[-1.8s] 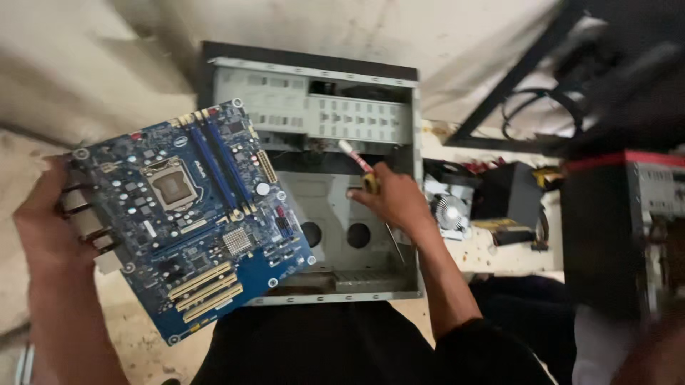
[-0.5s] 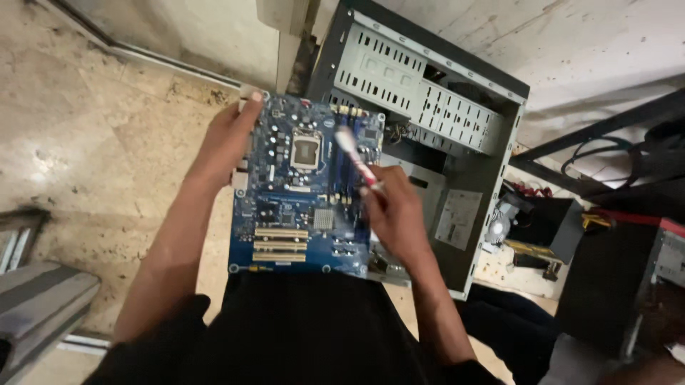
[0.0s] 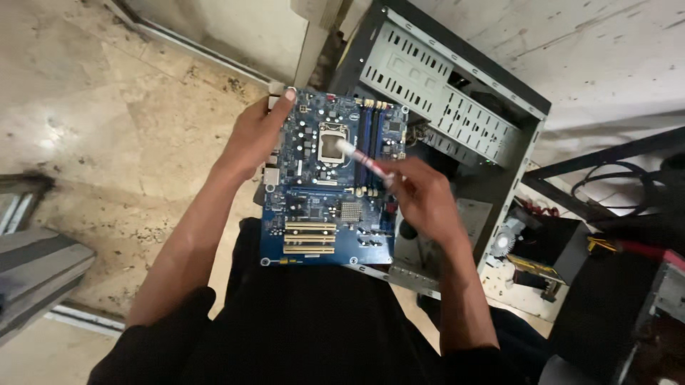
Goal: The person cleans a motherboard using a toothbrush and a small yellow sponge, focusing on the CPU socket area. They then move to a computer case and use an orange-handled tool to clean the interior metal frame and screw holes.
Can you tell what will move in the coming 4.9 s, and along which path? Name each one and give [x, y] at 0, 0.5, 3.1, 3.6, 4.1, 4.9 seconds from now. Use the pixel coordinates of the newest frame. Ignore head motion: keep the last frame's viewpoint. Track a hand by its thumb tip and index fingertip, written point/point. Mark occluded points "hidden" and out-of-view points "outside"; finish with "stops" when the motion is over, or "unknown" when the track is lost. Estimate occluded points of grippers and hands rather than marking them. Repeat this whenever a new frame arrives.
blue motherboard: [332, 182] [329, 181] hidden hidden [268, 172] [321, 181]
red and white toothbrush: [368, 161] [335, 146] [515, 283] [515, 282] [538, 319] [447, 197]
right hand: [390, 180]/[375, 168] [347, 164]/[345, 149] [496, 268]/[501, 272] [495, 270]/[497, 274] [528, 295]/[524, 308] [385, 194]/[400, 172]

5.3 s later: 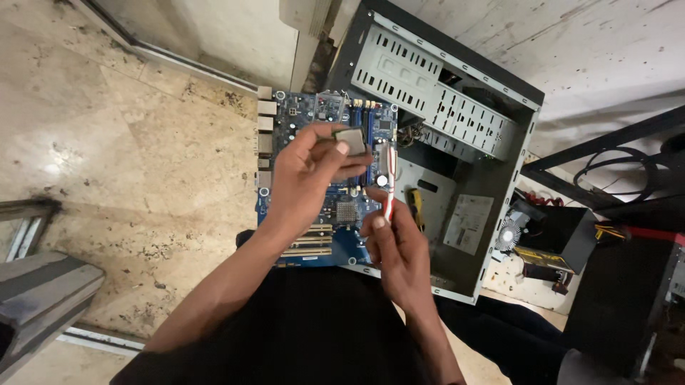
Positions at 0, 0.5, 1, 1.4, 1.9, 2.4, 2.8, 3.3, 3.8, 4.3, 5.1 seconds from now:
red and white toothbrush: [390, 189] [385, 194] [356, 189] [360, 183] [359, 182] [413, 172] [428, 170] [373, 191] [384, 187] [413, 177] [368, 186]
square CPU chip with gold underside: [350, 142] [302, 124] [335, 147] [337, 148] [341, 154] [375, 178] [390, 181] [365, 157] [360, 157] [358, 156] [346, 149]
left hand: [343, 147]/[350, 133] [280, 100]/[322, 108] [306, 116]/[362, 137] [304, 116]/[363, 136] [310, 120]/[370, 145] [362, 143]/[417, 165] [381, 198]/[396, 158] [360, 176]/[364, 134] [354, 173]/[362, 132] [353, 166]/[359, 126] [341, 166]/[344, 128]
right hand: [384, 219]/[372, 193] [375, 223]/[364, 195] [358, 221]/[346, 206] [360, 213]/[352, 201] [360, 212]/[353, 203] [381, 192]/[366, 202] [394, 195]/[390, 198] [382, 218]/[364, 203] [390, 215]/[371, 200] [415, 206]/[393, 189] [373, 213]/[355, 202]

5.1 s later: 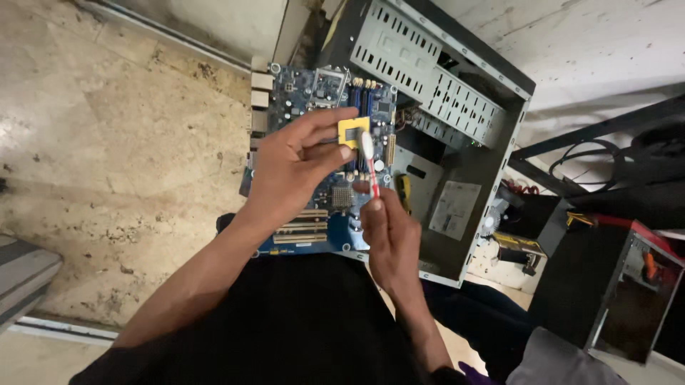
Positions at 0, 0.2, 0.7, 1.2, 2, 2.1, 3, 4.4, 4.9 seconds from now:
red and white toothbrush: [371, 172] [377, 163] [362, 182] [378, 181] [339, 205] [354, 197] [373, 192] [356, 117] [331, 107]
square CPU chip with gold underside: [354, 133] [360, 145] [357, 138] [359, 148] [333, 166] [332, 164] [339, 180] [336, 136] [319, 127]
left hand: [349, 150]/[353, 110] [358, 162]/[362, 121] [340, 152]/[356, 116] [345, 151]/[361, 127] [313, 167]/[328, 146] [315, 168]/[329, 150] [322, 176]/[339, 157] [288, 150]/[293, 116] [277, 133]/[277, 110]
right hand: [377, 201]/[356, 189] [379, 196]/[357, 185] [373, 210]/[351, 198] [386, 212]/[364, 197] [351, 227]/[332, 222] [360, 226]/[344, 212] [379, 221]/[360, 204] [331, 157]/[345, 125] [326, 144]/[331, 110]

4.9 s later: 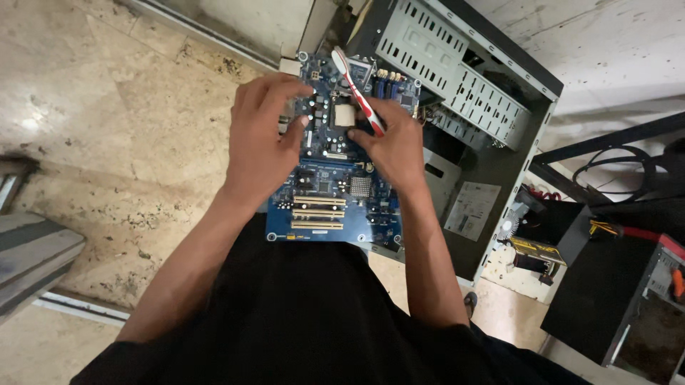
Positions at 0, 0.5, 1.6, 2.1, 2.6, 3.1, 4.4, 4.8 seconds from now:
red and white toothbrush: [358, 95] [365, 101] [426, 179] stops
square CPU chip with gold underside: [345, 114] [347, 117] [350, 118] [350, 120] [366, 128] [350, 118] stops
left hand: [305, 116]/[308, 92] [328, 123]/[337, 115] [335, 120]/[343, 107] [344, 129]/[342, 105] [354, 126]/[380, 106] [340, 111]/[349, 102] [346, 127]/[348, 108] [341, 129]/[346, 111]
right hand: [350, 132]/[357, 98] [356, 130]/[359, 111] [413, 194]/[417, 184] [410, 191]/[417, 183] stops

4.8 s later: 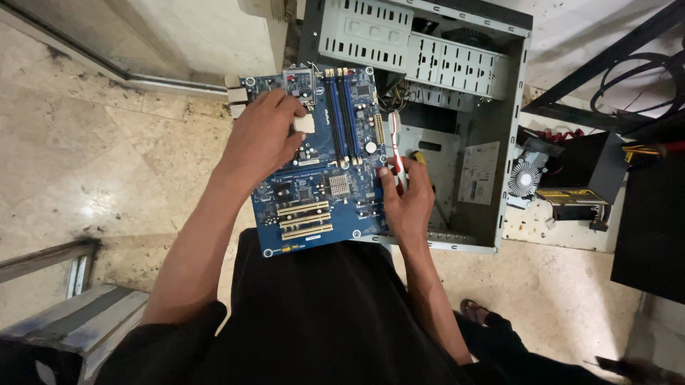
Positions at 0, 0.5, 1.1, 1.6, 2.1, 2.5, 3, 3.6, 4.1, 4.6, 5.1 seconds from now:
red and white toothbrush: [397, 156] [397, 155] [397, 155] [397, 156] [396, 156] [396, 156] [396, 156] [394, 155] [394, 155] [338, 120] [302, 120]
left hand: [301, 134]/[300, 115] [303, 128]/[301, 117] [297, 130]/[292, 116] [296, 125]/[295, 118] [297, 125]/[297, 121] [284, 109]/[291, 97] [292, 98]/[295, 92] [294, 141]/[296, 140] [307, 141]/[307, 130] [305, 145]/[299, 112] [288, 136]/[292, 125]
right hand: [385, 169]/[391, 160] [385, 169]/[392, 162] [386, 168]/[392, 160] [383, 173]/[390, 163] [382, 171]/[388, 163] [384, 170]/[390, 162] [385, 171]/[389, 163] [380, 171]/[387, 163] [381, 172]/[388, 163] [330, 147]/[333, 130] [317, 149]/[311, 132]

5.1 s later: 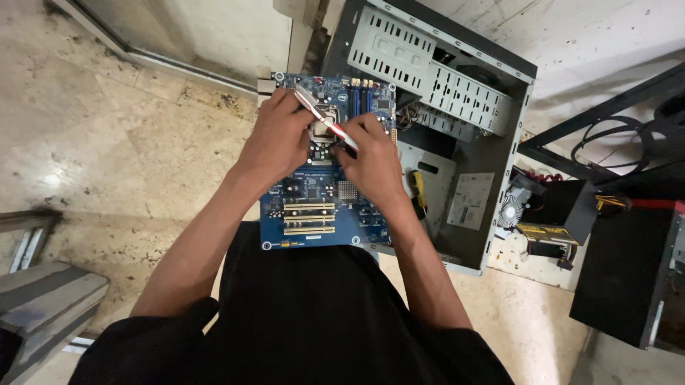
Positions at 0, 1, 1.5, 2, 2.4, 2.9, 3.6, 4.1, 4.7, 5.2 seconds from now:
red and white toothbrush: [327, 121] [325, 124] [321, 120] [334, 124] [343, 74] [335, 64] [342, 118] [338, 131] [331, 118] [331, 113]
left hand: [309, 134]/[315, 124] [307, 131]/[315, 123] [312, 146]/[317, 121] [315, 149]/[318, 126] [315, 147]/[320, 130] [309, 141]/[318, 121] [310, 126]/[321, 124] [282, 128]/[294, 97] stops
right hand: [336, 151]/[335, 133] [330, 155]/[334, 146] [331, 155]/[339, 143] [332, 147]/[329, 140] [345, 99]/[345, 93] [339, 90]/[336, 85] [346, 133]/[342, 125] [341, 146]/[343, 139] [333, 156]/[343, 149] [336, 153]/[340, 148]

